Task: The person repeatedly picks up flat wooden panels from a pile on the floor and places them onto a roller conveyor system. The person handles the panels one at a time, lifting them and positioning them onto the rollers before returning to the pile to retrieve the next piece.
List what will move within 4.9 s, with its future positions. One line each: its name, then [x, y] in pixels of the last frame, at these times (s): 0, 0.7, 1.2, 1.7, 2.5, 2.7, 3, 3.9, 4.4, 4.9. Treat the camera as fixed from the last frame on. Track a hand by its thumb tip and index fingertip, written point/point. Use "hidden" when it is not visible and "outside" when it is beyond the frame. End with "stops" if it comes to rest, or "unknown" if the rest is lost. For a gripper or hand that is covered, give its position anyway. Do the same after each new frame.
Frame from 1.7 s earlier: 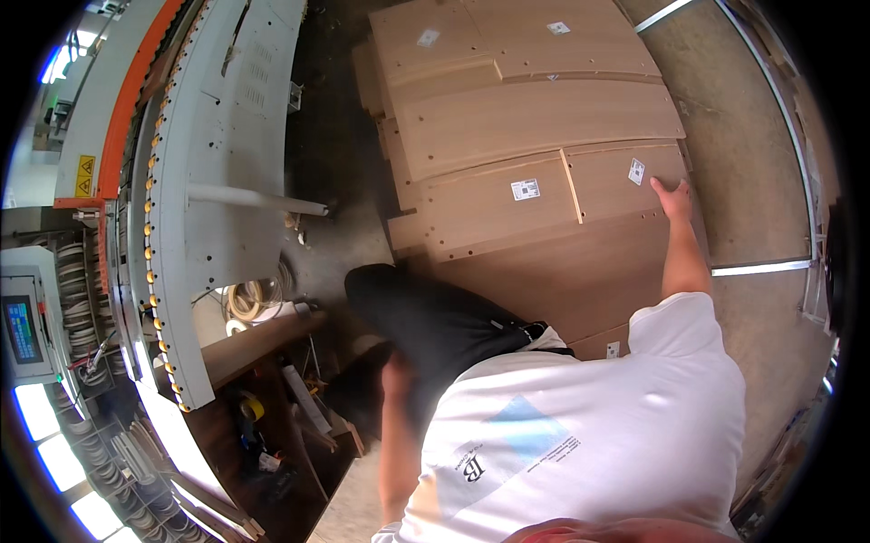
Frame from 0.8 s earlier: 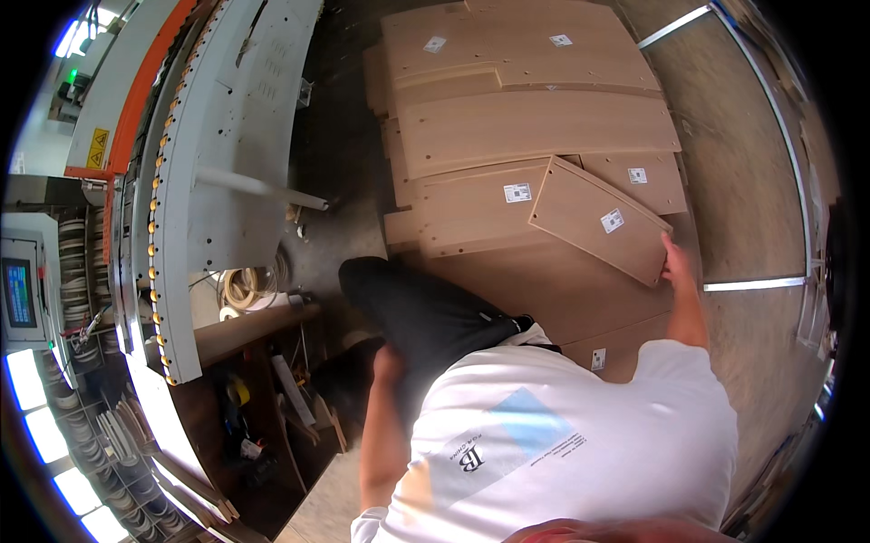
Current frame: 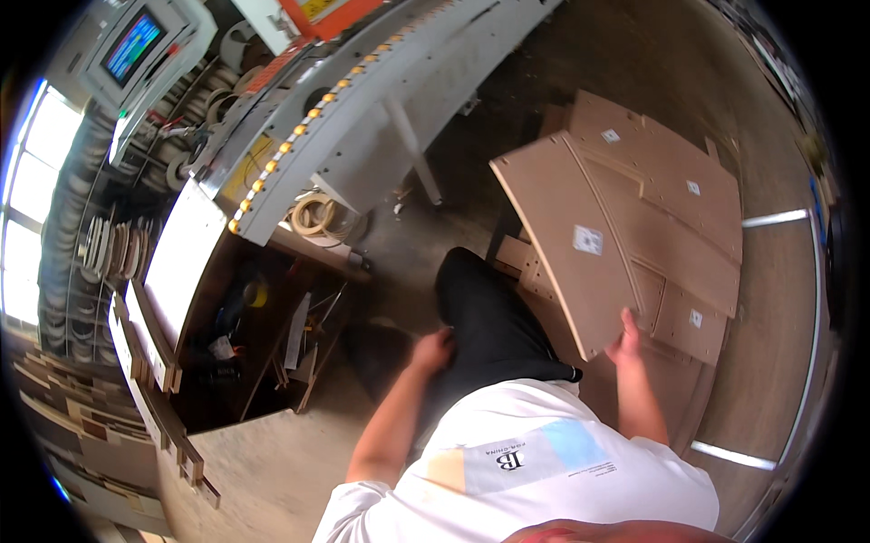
short brown panel with label: [571, 238] [279, 147] [287, 113] [335, 73] [470, 21] stops
oblong brown panel with label: [541, 276] [541, 276] [541, 276] [541, 276] [585, 295] [584, 297] [572, 297] [478, 191] [321, 147] [304, 121]
left hand: [452, 342]/[449, 333] [359, 268]/[348, 246] [322, 165]/[309, 131] [342, 126]/[330, 103] [441, 141]/[439, 109] [489, 266]/[496, 243] [494, 295]/[499, 280] [487, 322]/[490, 308] [386, 256]/[370, 222] [344, 171]/[326, 129]
right hand: [626, 310]/[607, 300] [360, 132]/[362, 140] [446, 291]/[446, 278] [442, 301]/[440, 292] [636, 301]/[654, 293] [628, 314]/[652, 307] [612, 337]/[631, 337] [555, 243]/[542, 231] [386, 155]/[381, 158] [408, 189]/[401, 192]

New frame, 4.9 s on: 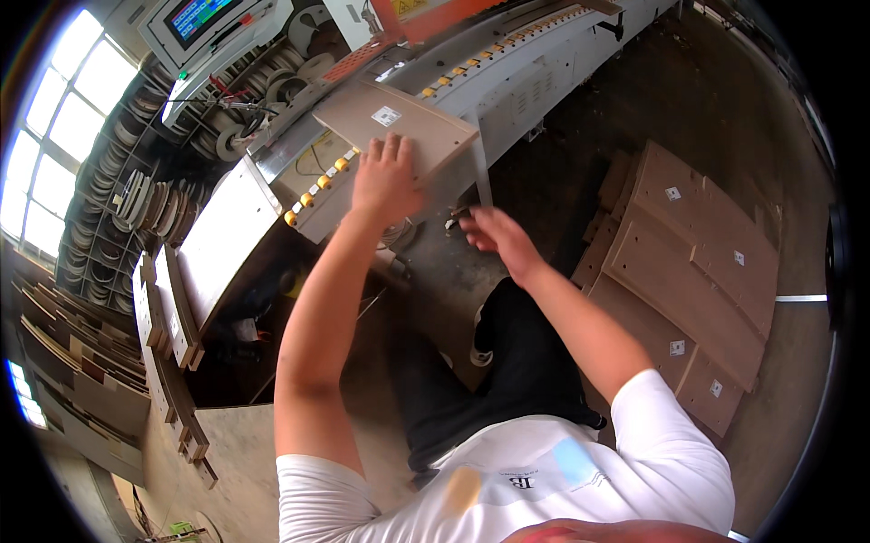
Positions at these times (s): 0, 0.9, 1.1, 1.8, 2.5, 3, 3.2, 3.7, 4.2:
oblong brown panel with label: [394, 126] [459, 72] [475, 61] [677, 102] [677, 102] [677, 102] [677, 102] hidden hidden
small brown panel with four holes: [710, 392] [710, 392] [710, 392] [710, 392] [711, 401] [698, 405] [663, 401] [635, 355] [544, 282]
left hand: [418, 184]/[407, 136] [444, 127]/[446, 87] [460, 111]/[460, 74] [524, 322]/[535, 310] [527, 318]/[533, 308] [523, 320]/[531, 309] [521, 320]/[530, 310] [555, 364]/[576, 336] [470, 288]/[484, 272]
right hand: [482, 216]/[471, 216] [497, 326]/[500, 314] [497, 324]/[500, 312] [674, 351]/[690, 344] [668, 404]/[684, 404] [674, 411]/[664, 418] [658, 420]/[646, 420] [634, 381]/[626, 378] [537, 348]/[530, 334]

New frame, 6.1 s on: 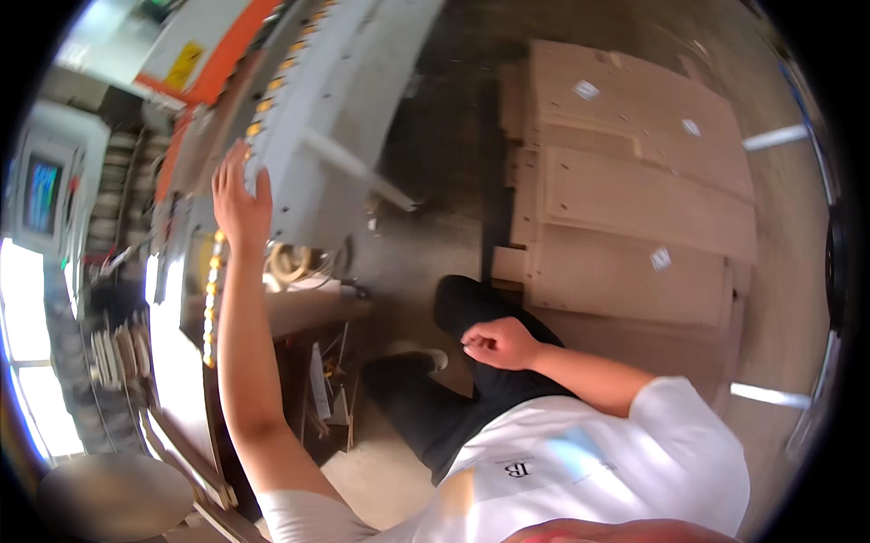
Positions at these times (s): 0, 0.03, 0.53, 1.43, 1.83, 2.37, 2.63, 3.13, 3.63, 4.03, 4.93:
long narrow brown panel: [648, 201] [648, 201] [652, 204] [632, 254] [563, 290] [450, 274] [391, 288] [323, 296] [328, 230] [356, 140] outside
left hand: [263, 175]/[250, 148] [291, 185]/[281, 156] [526, 344]/[530, 332] [548, 346]/[546, 330] [571, 318]/[576, 305] [371, 280]/[378, 262] [302, 261]/[299, 242] [253, 248]/[227, 246] [251, 208]/[239, 203] [271, 143]/[263, 142] [500, 330]/[507, 317]
right hand: [470, 351]/[469, 342] [472, 346]/[470, 339] [657, 228]/[650, 236] [657, 274]/[646, 275] [612, 312]/[599, 305] [665, 304]/[647, 293] [608, 314]/[588, 309] [524, 337]/[496, 325] [535, 271]/[505, 267] [560, 178]/[527, 187] [585, 146]/[599, 124]

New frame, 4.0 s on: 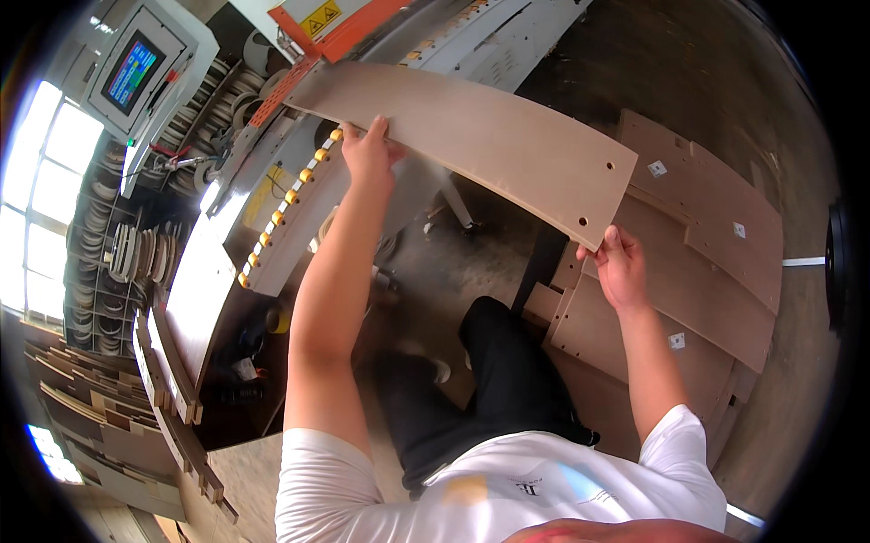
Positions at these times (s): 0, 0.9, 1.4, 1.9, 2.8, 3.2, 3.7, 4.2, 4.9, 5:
long narrow brown panel: [469, 136] [590, 44] [590, 44] [590, 44] [590, 44] [590, 44] hidden hidden hidden hidden
notched brown panel: [658, 168] [656, 172] [631, 240] [601, 284] [485, 310] [285, 204] [270, 176] [282, 143] [365, 74] [375, 70]
left hand: [381, 116]/[373, 113] [516, 353]/[527, 342] [514, 352]/[523, 342] [512, 354]/[519, 344] [425, 323]/[438, 302] [263, 250]/[266, 223] [292, 216]/[271, 195] [291, 174]/[278, 161] [322, 122]/[311, 108] [326, 119]/[314, 106]
right hand: [613, 227]/[583, 227] [642, 218]/[660, 202] [629, 291]/[648, 280] [622, 324]/[616, 326] [479, 363]/[478, 348] [472, 371]/[472, 356] [473, 369]/[474, 358] [472, 365]/[473, 356] [513, 316]/[515, 308] [556, 287]/[561, 277]

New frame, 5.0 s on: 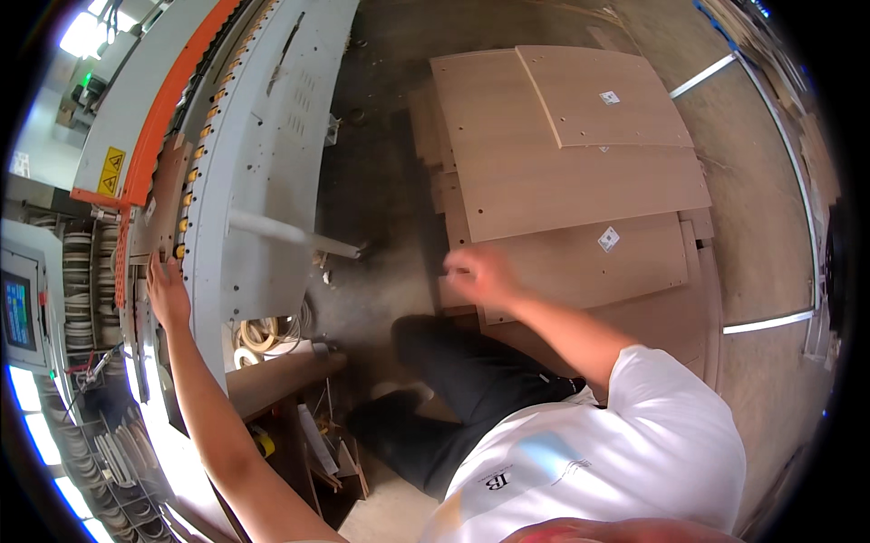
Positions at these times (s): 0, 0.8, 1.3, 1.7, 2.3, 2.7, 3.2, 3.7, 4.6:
notched brown panel: [166, 201] [219, 48] [219, 48] [219, 48] hidden hidden hidden hidden hidden
medium wide brown panel: [605, 99] [599, 115] [568, 173] [544, 183] [531, 221] [419, 295] [226, 440] [174, 484] [148, 421]
left hand: [168, 260]/[154, 253] [169, 262]/[173, 271] [406, 327]/[397, 306] [495, 364]/[494, 354] [499, 363]/[495, 352] [435, 427]/[423, 398] [309, 485]/[292, 464] [250, 452]/[247, 433] [218, 371]/[189, 368]
right hand: [456, 275]/[456, 263] [565, 194]/[585, 164] [540, 276]/[547, 254] [601, 217]/[594, 217] [593, 262]/[583, 259] [538, 299]/[519, 286] [301, 353]/[289, 344] [356, 366]/[343, 343] [418, 393]/[412, 386]

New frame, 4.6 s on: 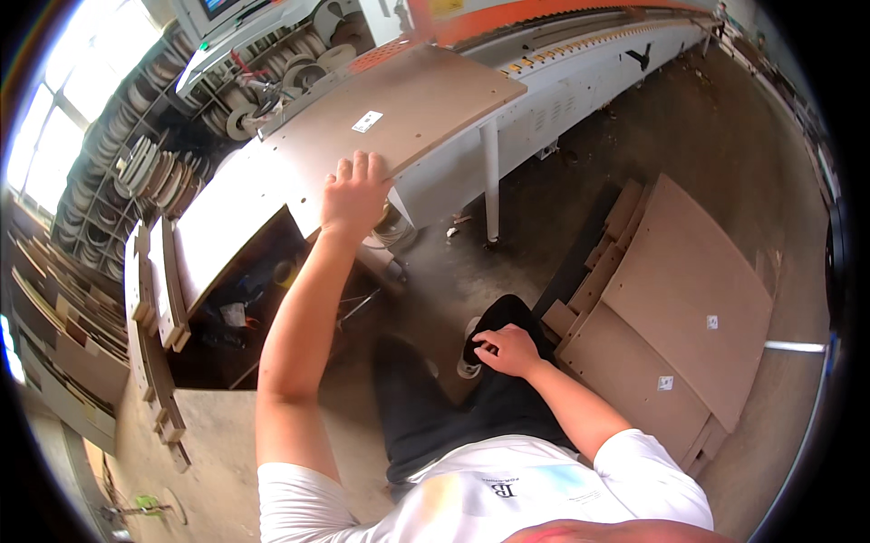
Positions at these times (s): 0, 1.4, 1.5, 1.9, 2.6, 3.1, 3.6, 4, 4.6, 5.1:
medium wide brown panel: [381, 122] [676, 37] stops
large brown panel: [691, 299] [697, 311] [694, 319] [672, 336] [667, 347] [647, 345] [639, 342] [609, 308] [494, 270] [478, 308]
left hand: [387, 183]/[372, 156] [550, 386]/[561, 382] [553, 385]/[561, 382] [550, 387]/[559, 383] [574, 350]/[576, 350] [569, 355]/[576, 353] [554, 365]/[564, 355] [516, 371]/[530, 347] [387, 328]/[403, 303] [394, 387]/[397, 346]
right hand: [479, 352]/[479, 344] [671, 367]/[660, 369] [659, 371]/[649, 372] [624, 399]/[608, 397] [596, 423]/[577, 424] [661, 477]/[652, 486] [659, 477]/[647, 473] [666, 449]/[653, 441] [662, 386]/[643, 379] [602, 414]/[586, 415]

